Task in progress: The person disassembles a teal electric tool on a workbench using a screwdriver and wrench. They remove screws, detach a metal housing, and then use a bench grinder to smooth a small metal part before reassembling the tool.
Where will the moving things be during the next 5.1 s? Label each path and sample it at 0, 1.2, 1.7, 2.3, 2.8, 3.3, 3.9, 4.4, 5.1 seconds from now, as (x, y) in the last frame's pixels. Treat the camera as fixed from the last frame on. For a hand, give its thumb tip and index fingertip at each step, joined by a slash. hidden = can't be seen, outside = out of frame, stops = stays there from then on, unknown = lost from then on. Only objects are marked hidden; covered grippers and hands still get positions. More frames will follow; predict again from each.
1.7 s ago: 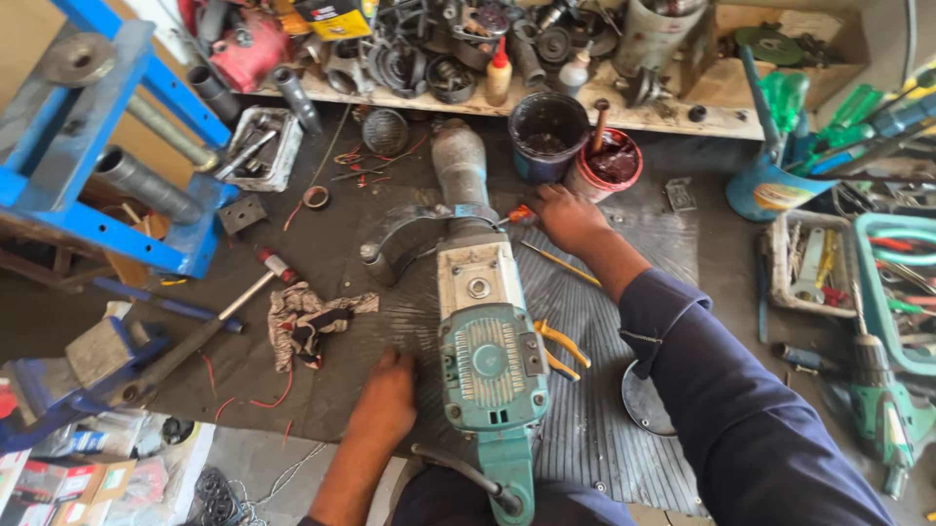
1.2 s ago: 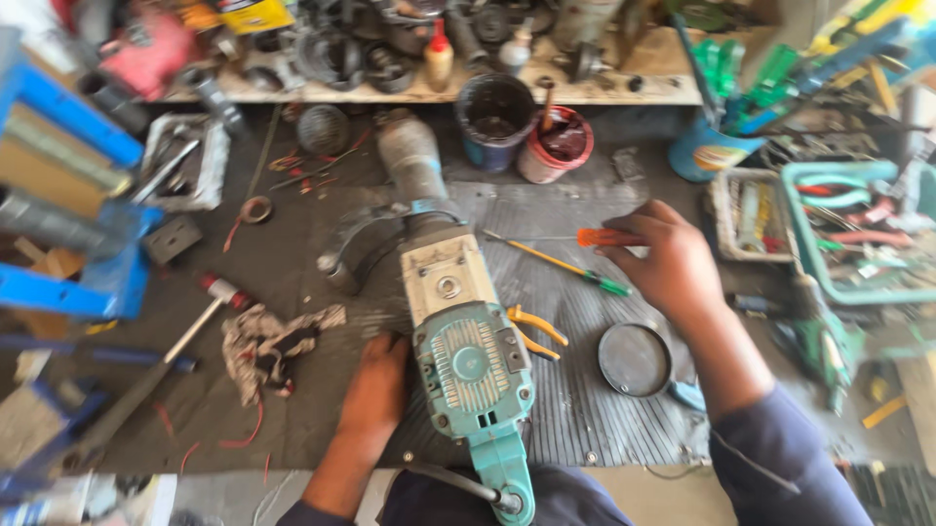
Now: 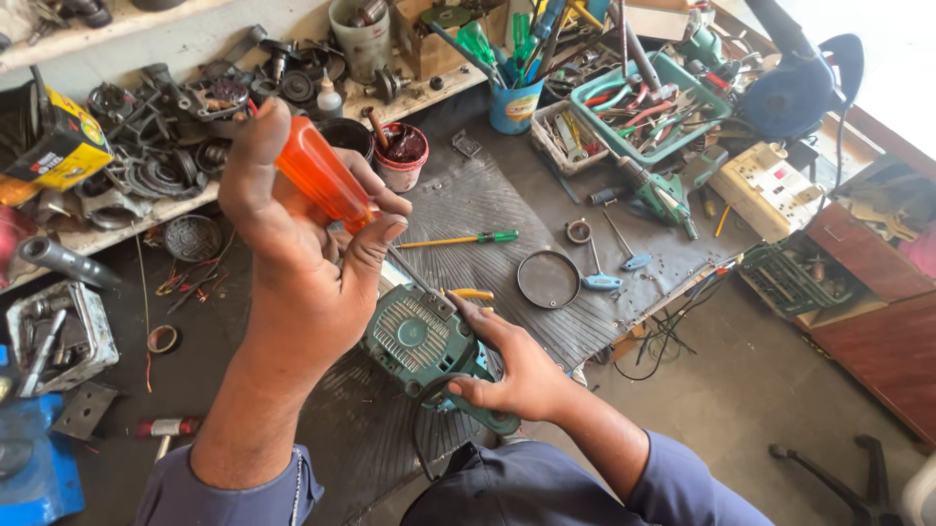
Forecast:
orange-handled screwdriver: (351, 207) (533, 69) (507, 108) (503, 91) (479, 111) (488, 106) (497, 108) (490, 106) hidden
teal demolition hammer: (415, 329) (407, 327) (402, 326) (422, 331) (417, 330) (420, 328) (422, 331) (439, 335) (410, 320)
left hand: (402, 213)/(280, 124) (474, 163)/(436, 75) (445, 69)/(426, 81) (449, 35)/(436, 64) (465, 13)/(447, 38) (455, 51)/(428, 74) (436, 57)/(423, 63) (440, 54)/(431, 70) (379, 52)/(399, 112)
right hand: (454, 391)/(454, 293) (505, 368)/(475, 273) (505, 399)/(486, 272) (508, 387)/(480, 274) (509, 385)/(481, 276) (509, 381)/(484, 272) (510, 383)/(484, 274) (511, 382)/(482, 272) (512, 373)/(483, 269)

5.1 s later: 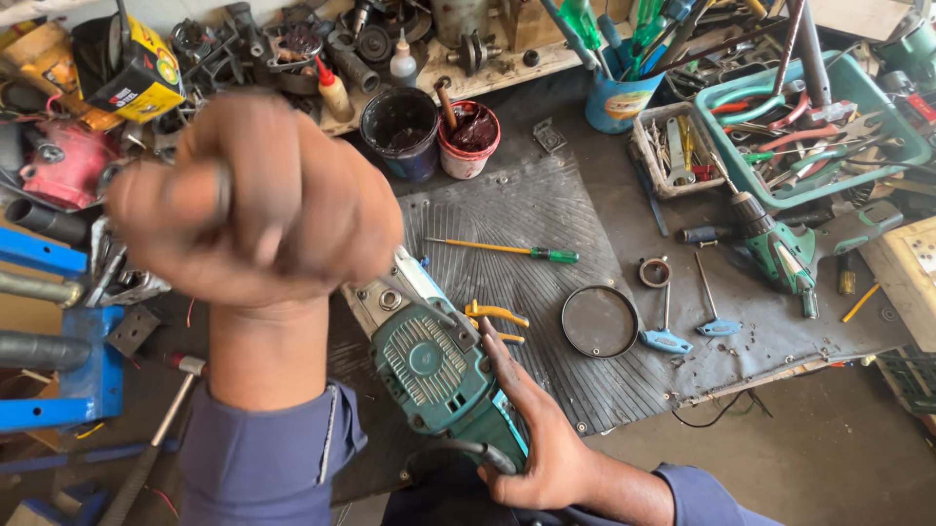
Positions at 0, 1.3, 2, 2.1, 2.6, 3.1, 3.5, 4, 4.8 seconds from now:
orange-handled screwdriver: hidden (260, 461) (228, 484) (251, 437) stops
teal demolition hammer: (417, 343) (415, 331) (415, 331) (415, 331) (401, 327) (408, 320) stops
small metal cover plate: (548, 136) (501, 173) (404, 304) (280, 423) (103, 495) (201, 457) (202, 452) (192, 466) (217, 501)
left hand: (206, 144)/(285, 217) (225, 497)/(208, 474) (238, 441)/(235, 412) (253, 421)/(227, 399) (305, 453)/(274, 403) (352, 427)/(322, 400) (347, 425)/(325, 404) (345, 441)/(318, 401) (341, 437)/(325, 405)
right hand: (492, 469)/(492, 331) (475, 175)/(509, 151) (458, 286)/(465, 275) (396, 392)/(401, 383) (336, 446)/(335, 401) (320, 471)/(352, 372) (325, 442)/(362, 379) (333, 440)/(360, 383) (393, 469)/(404, 437)

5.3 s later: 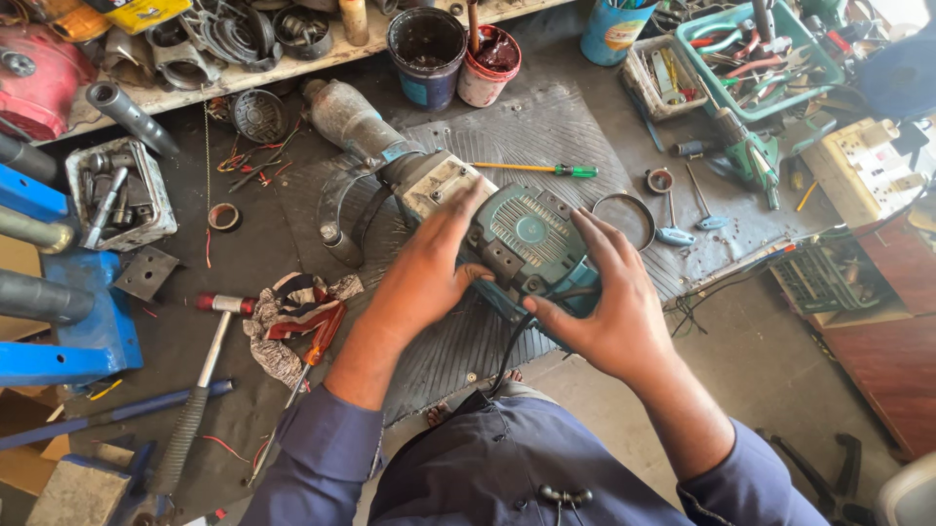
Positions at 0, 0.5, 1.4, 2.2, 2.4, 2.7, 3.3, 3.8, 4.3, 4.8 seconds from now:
teal demolition hammer: (486, 219) (476, 216) (462, 227) (459, 228) (460, 217) (462, 217) (471, 218) (475, 221) (468, 213) (468, 213)
small metal cover plate: (502, 263) (501, 255) (480, 229) (473, 240) (480, 260) (485, 263) (468, 283) (470, 320) (548, 284) (605, 246)
left hand: (491, 274)/(486, 184) (493, 278)/(485, 186) (467, 250)/(468, 183) (464, 263)/(447, 204) (485, 292)/(460, 247) (487, 291)/(460, 251) (463, 294)/(456, 268) (461, 308)/(453, 282) (497, 273)/(523, 266) (552, 292)/(567, 253)
right hand: (531, 305)/(580, 209) (519, 286)/(526, 143) (474, 245)/(468, 147) (465, 258)/(463, 164) (458, 228)/(473, 139) (480, 200)/(485, 137) (504, 210)/(503, 154) (521, 205)/(507, 171) (576, 316)/(530, 228) (614, 277)/(594, 192)

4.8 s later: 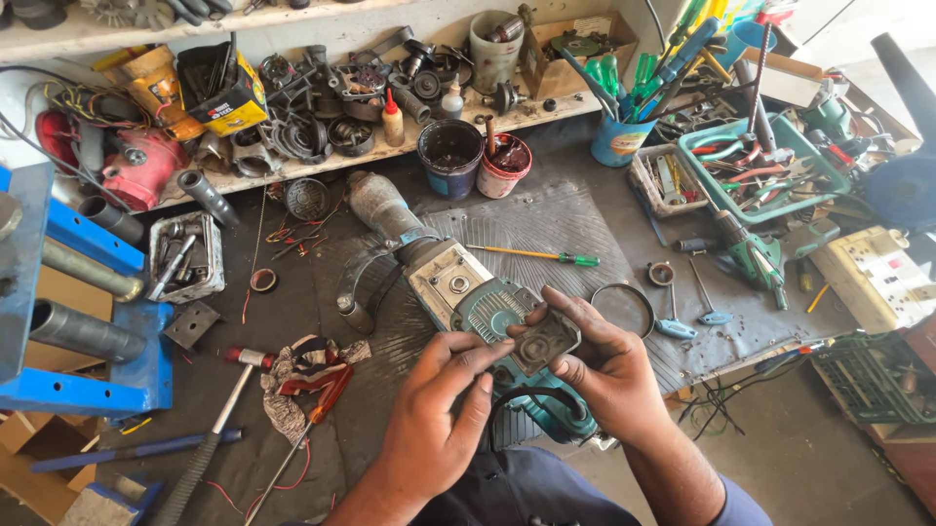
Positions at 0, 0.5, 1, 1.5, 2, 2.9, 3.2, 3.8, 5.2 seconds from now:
small metal cover plate: (543, 342) (598, 374) (889, 482) outside outside outside outside outside outside
green angle grinder: hidden hidden hidden hidden (907, 211) (907, 211) (907, 211) (907, 211) outside
left hand: (490, 378)/(505, 346) (535, 401)/(562, 368) (804, 504)/(866, 494) outside outside outside outside outside outside
right hand: (550, 370)/(544, 293) (600, 399)/(608, 320) (907, 516)/(886, 429) outside outside outside outside outside outside

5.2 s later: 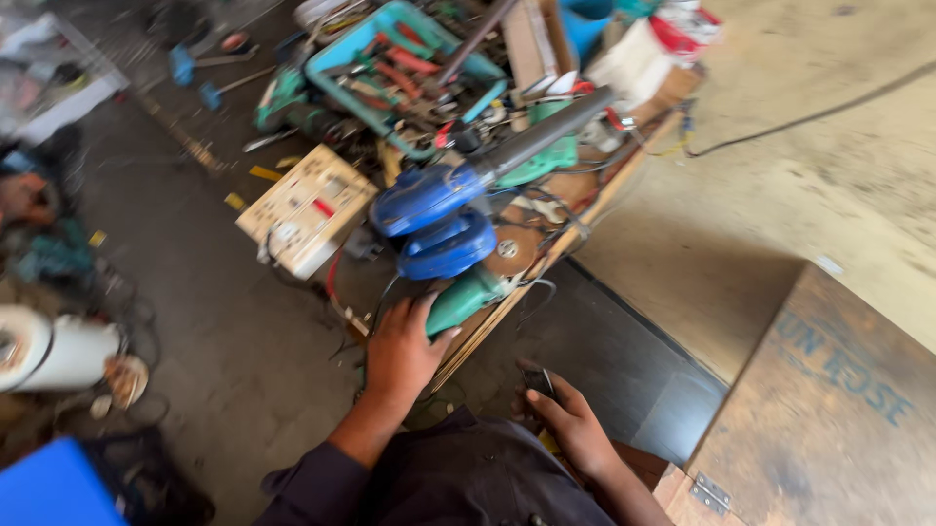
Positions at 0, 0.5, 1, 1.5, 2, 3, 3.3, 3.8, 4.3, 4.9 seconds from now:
small metal cover plate: (538, 384) (493, 327) (368, 387) (317, 412) (365, 438) (272, 409) hidden hidden hidden hidden
green angle grinder: (468, 292) (445, 306) (452, 321) stops
green power cord with white plug: hidden (360, 385) (323, 372) (283, 375) (220, 354) (197, 358) (164, 353) (218, 396) (264, 424) (125, 330)
left hand: (457, 330)/(433, 292) (348, 353)/(323, 320) (342, 399)/(356, 377) (294, 417)/(302, 413) (198, 385)/(221, 367) (212, 379)/(230, 376) (165, 377)/(194, 354) (236, 342)/(250, 344) outside (80, 229)/(95, 204)
right hand: (532, 392)/(520, 367) (467, 331)/(485, 300) (358, 406)/(365, 373) (293, 409)/(301, 417) (360, 413)/(362, 430) (250, 401)/(257, 408) (229, 398)/(245, 412) (259, 445)/(284, 455) (360, 464)/(374, 473) (386, 447)/(431, 402)

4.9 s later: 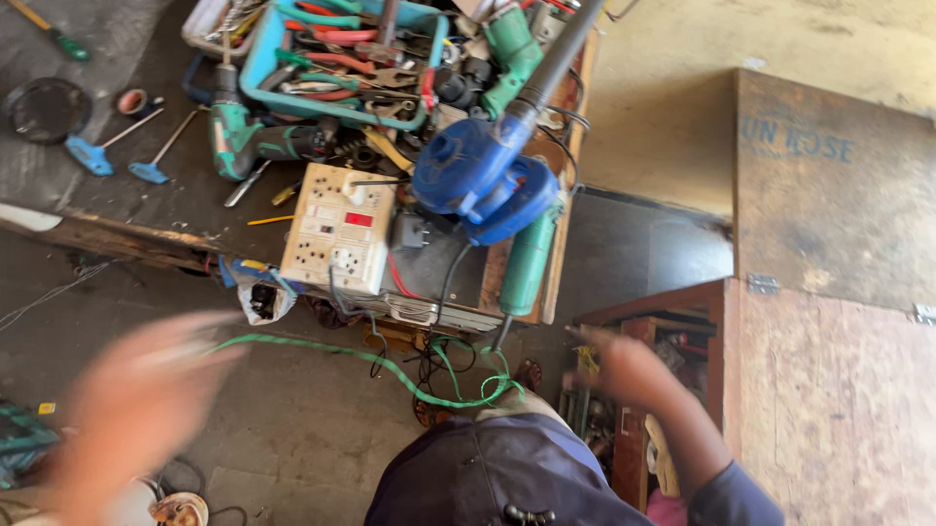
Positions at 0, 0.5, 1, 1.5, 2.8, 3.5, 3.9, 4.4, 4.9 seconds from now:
small metal cover plate: hidden hidden hidden hidden hidden hidden hidden (613, 344) (639, 316)
green angle grinder: (528, 260) (517, 249) (534, 264) (535, 264) (504, 296) (504, 301) (503, 302) (515, 288) (511, 297)
green power cord with white plug: (402, 377) (582, 319) (582, 319) (582, 319) (309, 288) (343, 301) (349, 301) (292, 277) (292, 277)
blue electric blower: (480, 178) (480, 178) (488, 184) (501, 166) (491, 182) stops
left hand: (200, 346)/(187, 318) (522, 291)/(505, 235) (549, 294)/(530, 246) (574, 288)/(547, 247) (262, 241)/(265, 206) (303, 243)/(290, 235) (303, 234)/(286, 220) (539, 301)/(521, 264) (558, 298)/(533, 265)
right hand: (566, 378)/(571, 325) (582, 235)/(635, 167) (586, 221)/(540, 105) (597, 199)/(556, 114) (462, 345)/(459, 282) (468, 338)/(461, 291) (489, 363)/(485, 300) (603, 347)/(600, 341) (648, 317)/(638, 314)

